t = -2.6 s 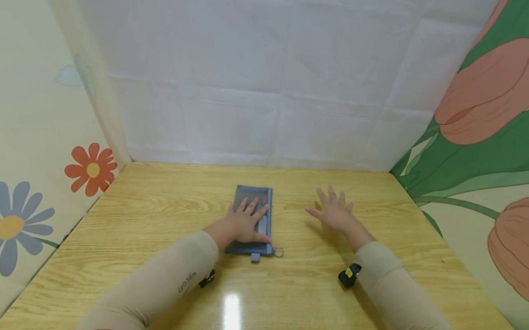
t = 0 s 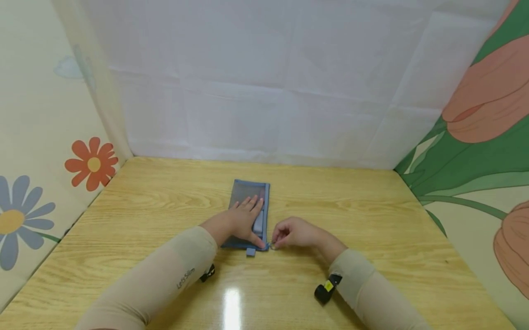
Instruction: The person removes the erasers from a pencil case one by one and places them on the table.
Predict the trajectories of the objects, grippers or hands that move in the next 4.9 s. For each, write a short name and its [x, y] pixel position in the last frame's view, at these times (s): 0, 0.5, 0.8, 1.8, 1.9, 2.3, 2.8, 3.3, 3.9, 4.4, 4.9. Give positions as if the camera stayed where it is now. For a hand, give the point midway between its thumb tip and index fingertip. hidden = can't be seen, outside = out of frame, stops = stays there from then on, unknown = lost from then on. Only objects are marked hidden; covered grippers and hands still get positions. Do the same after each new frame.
right hand: [265, 245] [266, 242] [266, 240] [266, 227] [266, 224] [267, 218] [267, 213] [269, 207] [271, 201] [271, 196] [273, 192]

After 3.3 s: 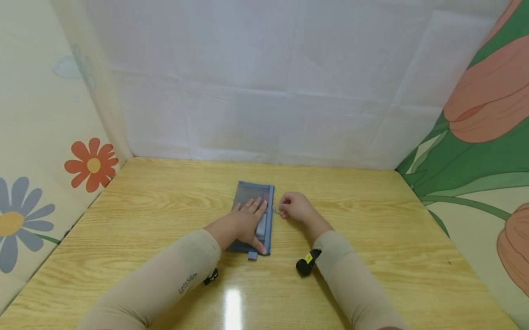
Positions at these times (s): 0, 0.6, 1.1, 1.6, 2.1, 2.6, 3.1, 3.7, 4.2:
right hand: [271, 208] [272, 202] [272, 196] [274, 192] [275, 188] [277, 189] [277, 189] [284, 190] [284, 192]

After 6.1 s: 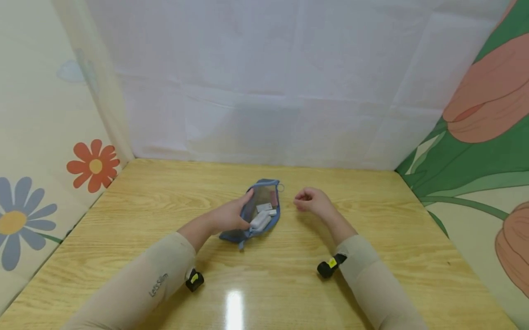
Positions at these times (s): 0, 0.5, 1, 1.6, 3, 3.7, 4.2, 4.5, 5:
small white eraser: [270, 213] [270, 213] [270, 213] [270, 213] [269, 212] [277, 206] [294, 194] [300, 193] [310, 198]
right hand: [286, 201] [286, 202] [278, 204] [270, 207] [266, 214] [274, 207] [291, 197] [297, 196] [308, 200]

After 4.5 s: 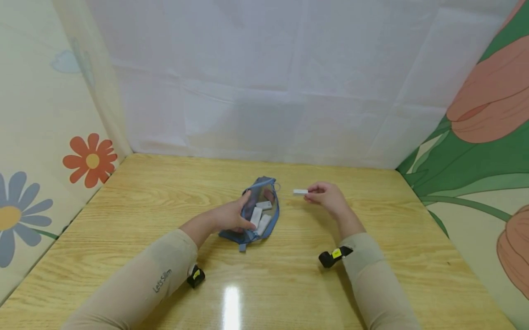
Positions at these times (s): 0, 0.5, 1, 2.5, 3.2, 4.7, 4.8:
small white eraser: [301, 192] [311, 196] [313, 199] hidden [313, 200] stops
right hand: [298, 194] [308, 199] [309, 201] [279, 199] [254, 211] [254, 217] [255, 218]

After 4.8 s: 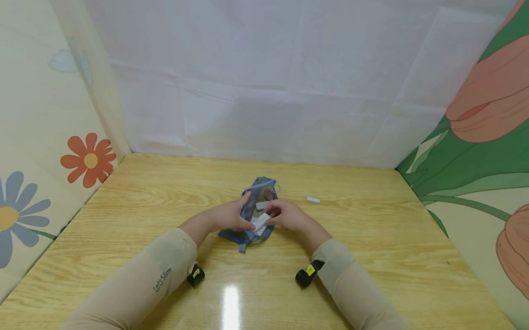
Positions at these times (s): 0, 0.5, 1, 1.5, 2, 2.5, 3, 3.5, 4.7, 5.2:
long white eraser: [261, 220] [264, 221] [267, 219] [274, 214] [287, 204] [304, 199] [313, 203] [313, 209] [313, 211] [313, 214]
right hand: [255, 217] [260, 217] [268, 217] [275, 211] [289, 202] [306, 200] [314, 204] [314, 210] [313, 209] [298, 198]

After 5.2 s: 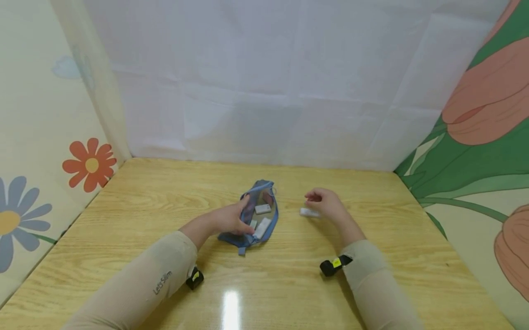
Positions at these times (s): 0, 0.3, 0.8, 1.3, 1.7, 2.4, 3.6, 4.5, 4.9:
grey-white eraser: [263, 209] [263, 209] [263, 209] [262, 209] [262, 210] [263, 212] [307, 195] [328, 204] [328, 206]
right hand: [297, 201] [280, 200] [260, 205] [258, 208] [257, 211] [258, 212] [303, 196] [326, 206] [324, 207]

